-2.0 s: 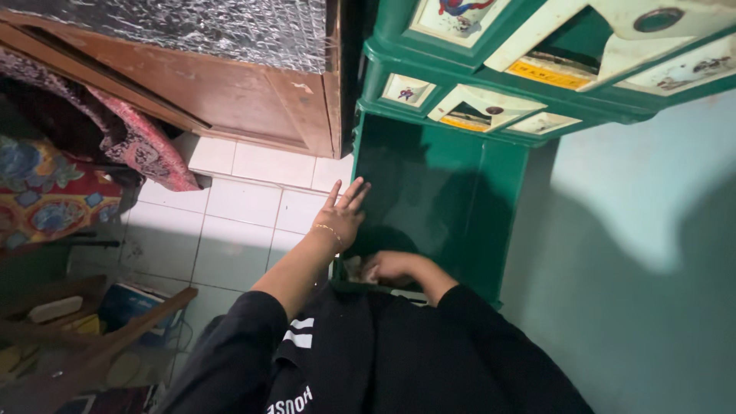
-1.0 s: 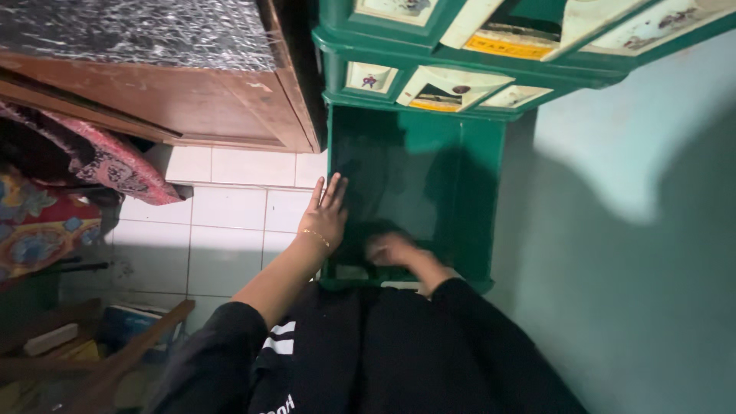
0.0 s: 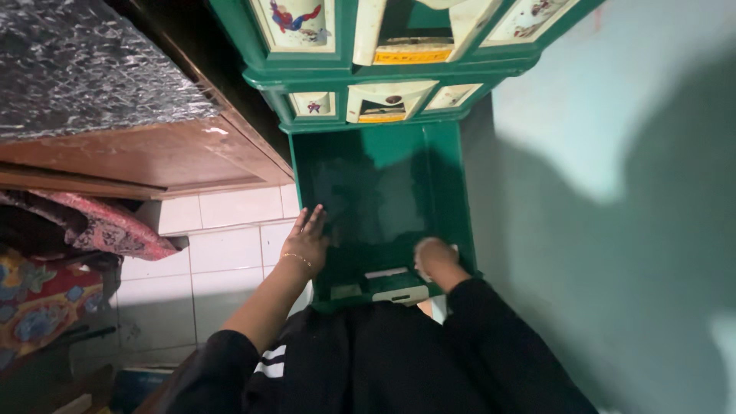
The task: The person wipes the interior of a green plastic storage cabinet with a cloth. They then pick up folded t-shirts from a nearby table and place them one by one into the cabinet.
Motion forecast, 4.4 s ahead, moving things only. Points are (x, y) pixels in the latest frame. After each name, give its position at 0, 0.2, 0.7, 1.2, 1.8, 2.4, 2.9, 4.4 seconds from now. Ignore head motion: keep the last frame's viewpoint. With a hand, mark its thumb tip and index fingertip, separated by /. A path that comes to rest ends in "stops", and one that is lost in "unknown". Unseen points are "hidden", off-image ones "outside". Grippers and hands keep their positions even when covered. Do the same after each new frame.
crumpled beige and pink cloth: (423, 265) (426, 272) (489, 239) (451, 220) (456, 273) (469, 184) (423, 222) (319, 259)
left hand: (323, 251)/(326, 242) (322, 250)/(318, 240) (370, 250)/(375, 232) (435, 247)/(454, 223) (443, 255)/(449, 224) (440, 252)/(453, 225) (421, 220)/(418, 198) (318, 275)/(325, 254)
right hand: (416, 269)/(416, 264) (432, 278)/(431, 272) (502, 246)/(504, 230) (459, 191)/(443, 194) (461, 246)/(459, 253) (472, 182)/(466, 172) (429, 232)/(432, 209) (385, 312)/(371, 291)

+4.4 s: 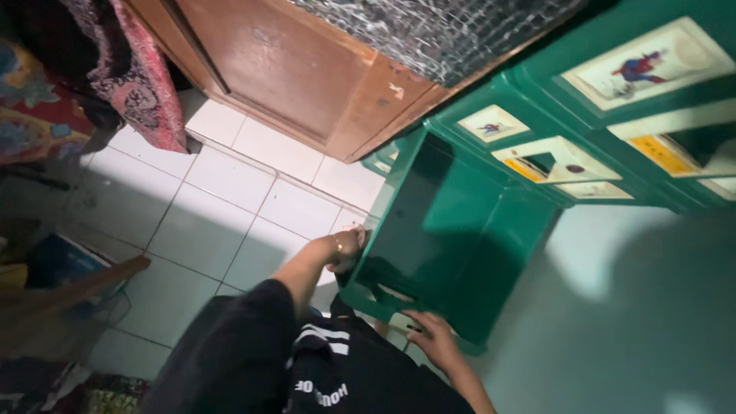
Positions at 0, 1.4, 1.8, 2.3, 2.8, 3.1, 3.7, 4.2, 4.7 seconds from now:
crumpled beige and pink cloth: (351, 251) (356, 272) (409, 275) (448, 271) (451, 308) (499, 320) (443, 264) (487, 242) (436, 191)
green plastic drawer: (451, 241) (451, 241) (451, 241) (461, 233) (455, 233) (456, 235) (478, 204) (476, 198) (476, 188)
left hand: (345, 266)/(356, 249) (348, 266)/(359, 258) (389, 274)/(403, 267) (428, 288)/(440, 263) (373, 286)/(393, 263) (379, 284)/(392, 268) (412, 218)/(424, 185) (390, 196)/(412, 163) (402, 177)/(419, 142)
right hand: (408, 340)/(405, 313) (407, 338)/(402, 314) (410, 334)/(411, 316) (442, 299)/(460, 268) (456, 327)/(453, 307) (480, 329)/(504, 323) (454, 273)/(470, 257) (495, 240)/(507, 228) (448, 191)/(445, 181)

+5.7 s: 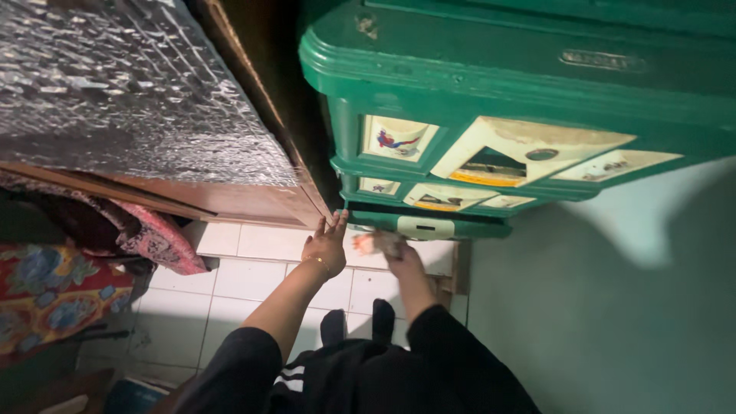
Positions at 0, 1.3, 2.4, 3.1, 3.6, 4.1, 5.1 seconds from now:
crumpled beige and pink cloth: (377, 244) (385, 240) (399, 237) (359, 228) (359, 229) (376, 229) (466, 234)
green plastic drawer: (425, 223) (403, 218) stops
left hand: (330, 250)/(344, 210) (353, 241)/(352, 199) (363, 270)/(366, 254) (354, 267)/(356, 251) (348, 269)/(350, 254) (347, 270)/(351, 255) (370, 263)/(372, 251)
right hand: (399, 231)/(393, 224) (404, 234)/(400, 228) (399, 245)/(404, 226) (368, 221)/(368, 213) (365, 214)/(367, 212) (388, 230)/(381, 221) (446, 231)/(449, 228)

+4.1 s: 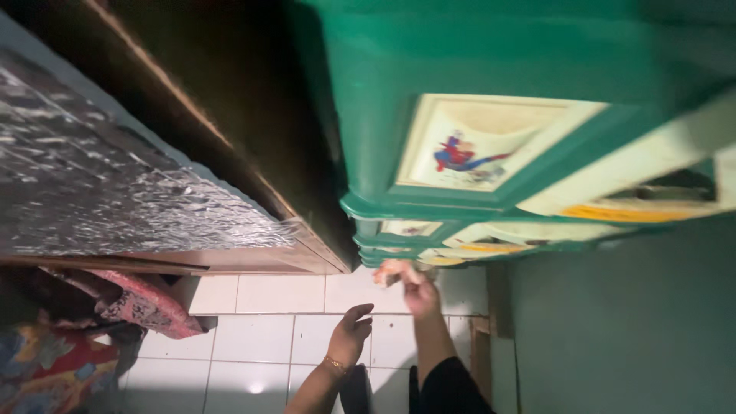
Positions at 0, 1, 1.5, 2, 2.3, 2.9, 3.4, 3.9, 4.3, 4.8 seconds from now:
crumpled beige and pink cloth: (399, 273) (514, 270) (461, 267) (416, 270) (442, 273) (429, 278) (446, 281) (450, 281) (421, 272) (415, 271)
left hand: (366, 328)/(369, 308) (396, 320)/(397, 302) (399, 326)/(400, 307) (405, 294)/(410, 261) (395, 295)/(406, 260) (394, 294)/(406, 261) (393, 294)/(406, 261) (394, 295)/(406, 261) (391, 295)/(407, 263) (386, 293)/(402, 261)
right hand: (415, 273)/(404, 262) (488, 268)/(491, 265) (460, 255)/(462, 248) (423, 261)/(425, 253) (424, 263)/(424, 255) (434, 278)/(425, 272) (439, 276)/(437, 272) (446, 285)/(440, 271) (407, 276)/(413, 265) (413, 261)/(407, 255)

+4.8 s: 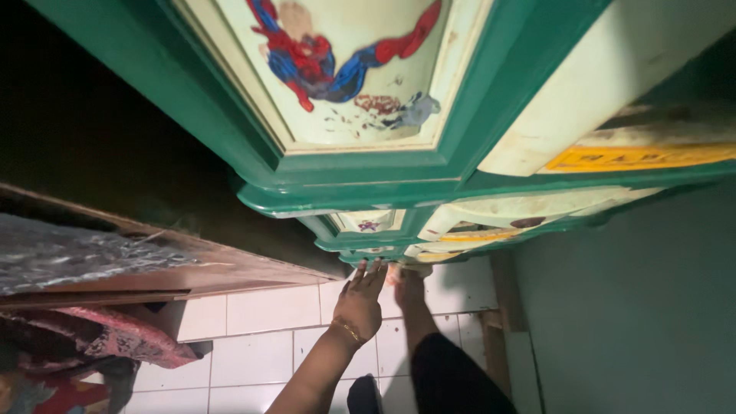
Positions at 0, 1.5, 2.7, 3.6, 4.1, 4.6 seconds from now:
crumpled beige and pink cloth: (406, 271) (434, 277) (412, 273) (447, 276) (432, 274) (433, 291)
right hand: (402, 262)/(396, 255) (440, 263)/(428, 256) (399, 268)/(401, 260) (438, 281)/(440, 268) (417, 274)/(418, 265) (415, 288)/(424, 288)

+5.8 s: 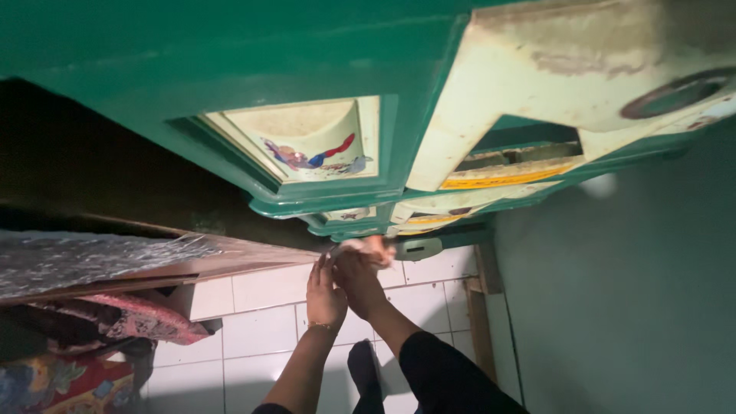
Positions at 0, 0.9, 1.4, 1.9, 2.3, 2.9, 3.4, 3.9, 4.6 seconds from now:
crumpled beige and pink cloth: (368, 251) (465, 292) (468, 352) (481, 379) (477, 381) (435, 253) (420, 251) (442, 242) (414, 242)
green plastic drawer: (414, 244) (420, 274) (422, 301) (427, 314) stops
left hand: (334, 291)/(331, 258) (368, 318)/(369, 318) (385, 365)/(375, 365) (385, 405)/(383, 403) (385, 401)/(386, 401) (378, 346)/(381, 331) stops
right hand: (348, 274)/(344, 269) (463, 303)/(460, 296) (471, 360)/(463, 351) (480, 387)/(474, 382) (476, 397)/(470, 379) (436, 249)/(449, 233) (398, 247)/(403, 243) (449, 223)/(447, 213) (413, 232)/(415, 219)

